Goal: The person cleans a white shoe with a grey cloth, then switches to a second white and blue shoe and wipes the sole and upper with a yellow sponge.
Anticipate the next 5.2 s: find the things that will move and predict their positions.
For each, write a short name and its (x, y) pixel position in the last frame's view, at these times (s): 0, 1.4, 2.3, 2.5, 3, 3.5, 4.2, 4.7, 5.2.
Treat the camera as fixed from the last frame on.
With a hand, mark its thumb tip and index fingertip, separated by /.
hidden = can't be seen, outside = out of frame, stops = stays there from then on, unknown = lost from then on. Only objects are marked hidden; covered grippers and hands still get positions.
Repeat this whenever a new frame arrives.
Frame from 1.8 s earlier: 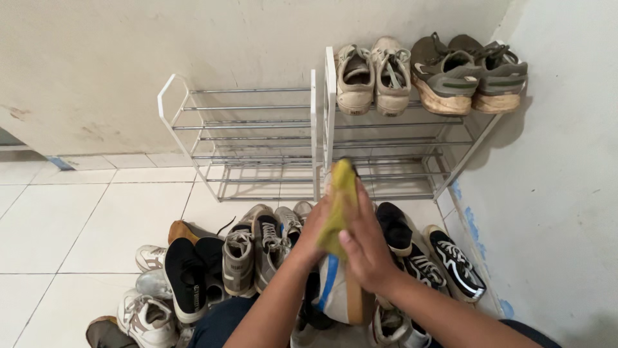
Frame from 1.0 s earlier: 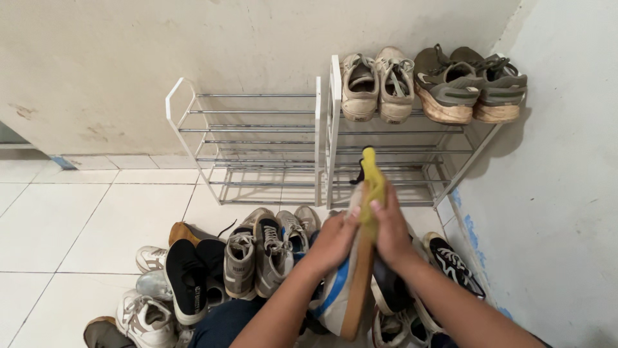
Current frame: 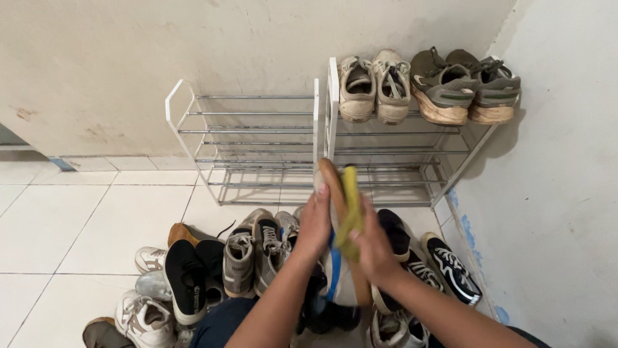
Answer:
white sneaker with blue stripe and gum sole: (342, 237) (339, 251) (353, 263) (360, 266) (346, 255) (315, 219) (296, 209) (341, 239) (327, 240)
yellow cleaning cloth with dark trim: (350, 212) (344, 225) (365, 198) (380, 203) (357, 206) (333, 234) (333, 238) (356, 217) (337, 225)
left hand: (321, 185)/(337, 195) (334, 194)/(345, 203) (362, 222)/(360, 216) (379, 227)/(369, 214) (339, 202)/(347, 214) (285, 180)/(311, 185) (254, 177)/(285, 181) (303, 190)/(324, 192) (305, 183)/(335, 192)
right hand: (356, 228)/(360, 191) (351, 233)/(361, 192) (371, 197)/(368, 176) (389, 188)/(379, 186) (363, 210)/(362, 182) (330, 243)/(337, 205) (326, 245)/(335, 207) (358, 208)/(357, 188) (340, 237)/(338, 198)

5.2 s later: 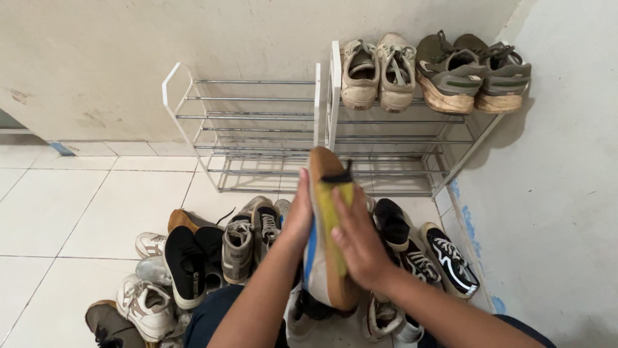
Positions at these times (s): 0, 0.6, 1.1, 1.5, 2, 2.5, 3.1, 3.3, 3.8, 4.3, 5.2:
white sneaker with blue stripe and gum sole: (325, 230) (333, 234) (344, 253) (297, 204) (349, 247) (348, 253) (313, 220) (342, 244) (327, 226) (360, 253) (328, 208)
yellow cleaning cloth with dark trim: (335, 216) (345, 205) (359, 185) (333, 229) (365, 188) (351, 193) (331, 224) (350, 201) (341, 212) (365, 179) (351, 203)
left hand: (303, 172)/(334, 182) (312, 172)/(336, 181) (326, 179)/(345, 184) (249, 169)/(278, 159) (342, 191)/(356, 209) (339, 198)/(344, 202) (278, 173)/(308, 182) (320, 189)/(337, 214) (304, 178)/(327, 198) (366, 209)/(358, 217) (336, 197)/(328, 177)
right hand: (338, 227)/(337, 187) (350, 211)/(345, 179) (364, 183)/(360, 158) (334, 225)/(338, 197) (373, 190)/(371, 160) (358, 195)/(347, 172) (329, 234)/(328, 199) (346, 207)/(349, 171) (341, 211)/(342, 185) (376, 177)/(358, 163) (347, 206)/(352, 175)

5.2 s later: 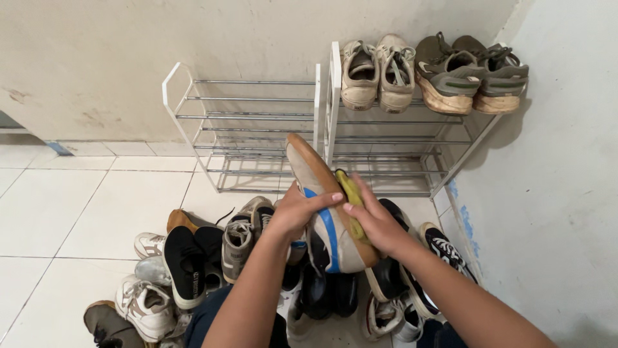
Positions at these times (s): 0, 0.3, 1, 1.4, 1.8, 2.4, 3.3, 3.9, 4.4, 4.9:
white sneaker with blue stripe and gum sole: (329, 208) (308, 183) (332, 193) (299, 182) (303, 184) (316, 189) (310, 184) (359, 212) (321, 193) (322, 194)
yellow cleaning cloth with dark trim: (351, 202) (338, 185) (358, 203) (363, 204) (379, 182) (386, 189) (373, 226) (373, 190) (362, 214) (356, 200)
left hand: (337, 196)/(329, 177) (331, 184)/(314, 170) (350, 206)/(338, 179) (300, 167)/(291, 158) (320, 181)/(296, 169) (317, 182)/(306, 168) (300, 173)/(306, 163) (360, 197)/(347, 180) (309, 172)/(315, 169) (313, 173)/(317, 170)
right hand: (348, 206)/(353, 174) (342, 221)/(348, 181) (343, 216)/(359, 164) (347, 209)/(362, 175) (362, 192)/(382, 167) (400, 178)/(376, 173) (365, 195)/(349, 205) (395, 172)/(374, 171) (354, 220)/(351, 186) (351, 208)/(357, 181)

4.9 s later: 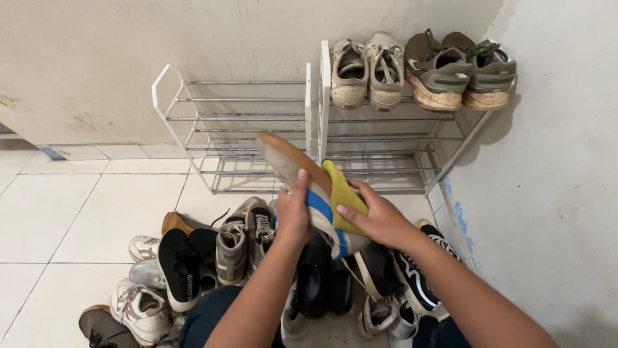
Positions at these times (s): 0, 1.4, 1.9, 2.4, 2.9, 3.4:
white sneaker with blue stripe and gum sole: (312, 193) (354, 242) (341, 219) (337, 226) (335, 223) (337, 231)
yellow cleaning cloth with dark trim: (345, 199) (404, 158) (387, 164) (382, 192) stops
left hand: (301, 174)/(307, 170) (371, 238)/(349, 197) (341, 227)/(336, 181) (340, 232)/(332, 170) (334, 232)/(336, 183) (334, 243)/(342, 185)
right hand: (339, 208)/(347, 180) (433, 147)/(402, 136) (434, 153)/(378, 153) (391, 177)/(379, 161) (395, 169)/(400, 155) (395, 170)/(389, 157)

